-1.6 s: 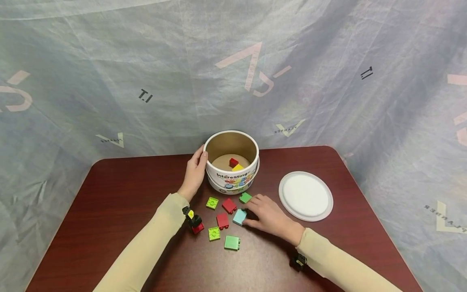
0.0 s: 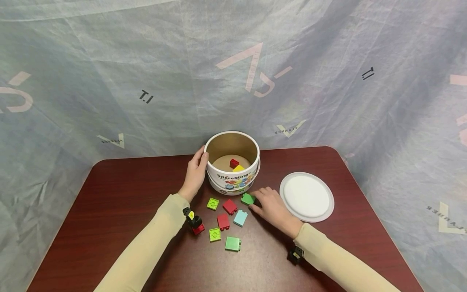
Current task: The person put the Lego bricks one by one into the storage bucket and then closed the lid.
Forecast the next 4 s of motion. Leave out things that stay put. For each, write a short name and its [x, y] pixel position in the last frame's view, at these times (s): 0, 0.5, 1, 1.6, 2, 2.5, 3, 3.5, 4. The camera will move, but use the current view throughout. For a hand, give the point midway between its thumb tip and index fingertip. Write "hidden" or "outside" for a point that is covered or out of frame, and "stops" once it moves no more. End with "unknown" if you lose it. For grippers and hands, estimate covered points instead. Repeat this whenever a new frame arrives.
green Lego brick: [248, 199] [248, 204] [247, 193] [245, 168] [243, 159] [241, 157] [241, 160] hidden hidden
right hand: [251, 201] [251, 204] [251, 195] [250, 169] [247, 161] stops

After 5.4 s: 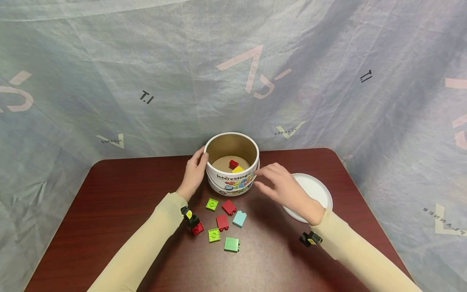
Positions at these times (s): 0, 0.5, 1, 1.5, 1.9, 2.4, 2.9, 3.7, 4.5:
right hand: [255, 180] [253, 190] [249, 200] [246, 208] [244, 212] [242, 216] [242, 218] stops

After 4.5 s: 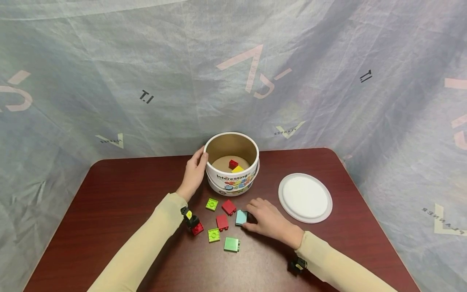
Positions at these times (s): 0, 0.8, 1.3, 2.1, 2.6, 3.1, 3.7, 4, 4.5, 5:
light blue Lego brick: [242, 217] [244, 203] [248, 182] [243, 158] [239, 158] hidden hidden hidden hidden hidden
right hand: [244, 220] [246, 204] [251, 184] [245, 160] [242, 159] [243, 159] [243, 161] [243, 165] [246, 177] [247, 197]

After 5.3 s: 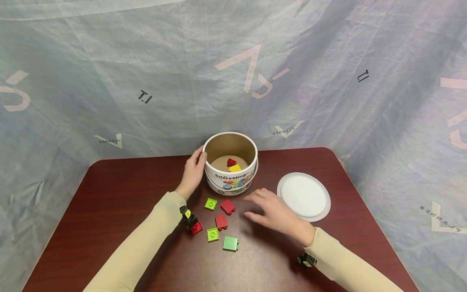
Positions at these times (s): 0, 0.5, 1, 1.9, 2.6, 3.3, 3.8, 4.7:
green Lego brick: [231, 243] [231, 243] [231, 243] [230, 242] [230, 239] [238, 222] [243, 200] [240, 168]
right hand: [244, 208] [239, 231] [235, 240] [233, 243] [233, 240] [241, 223] [247, 202] [244, 169]

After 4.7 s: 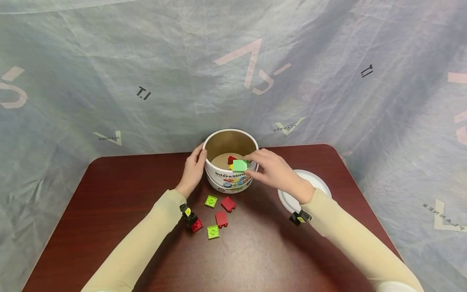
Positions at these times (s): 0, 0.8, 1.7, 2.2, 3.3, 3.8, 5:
green Lego brick: [240, 165] [238, 156] hidden hidden hidden hidden hidden
right hand: [245, 167] [242, 158] [242, 159] [243, 162] [240, 184] [236, 197] [229, 206]

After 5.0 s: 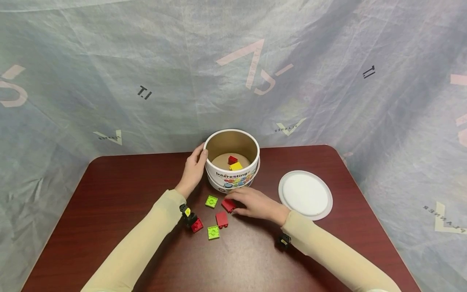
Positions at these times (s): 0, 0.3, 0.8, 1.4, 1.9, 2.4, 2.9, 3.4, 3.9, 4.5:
red Lego brick: [228, 205] [229, 205] [229, 208] [234, 204] [238, 198] [240, 181] [240, 165] [239, 154] stops
right hand: [229, 206] [230, 206] [230, 208] [234, 205] [239, 199] [242, 183] [242, 167] [241, 156] stops

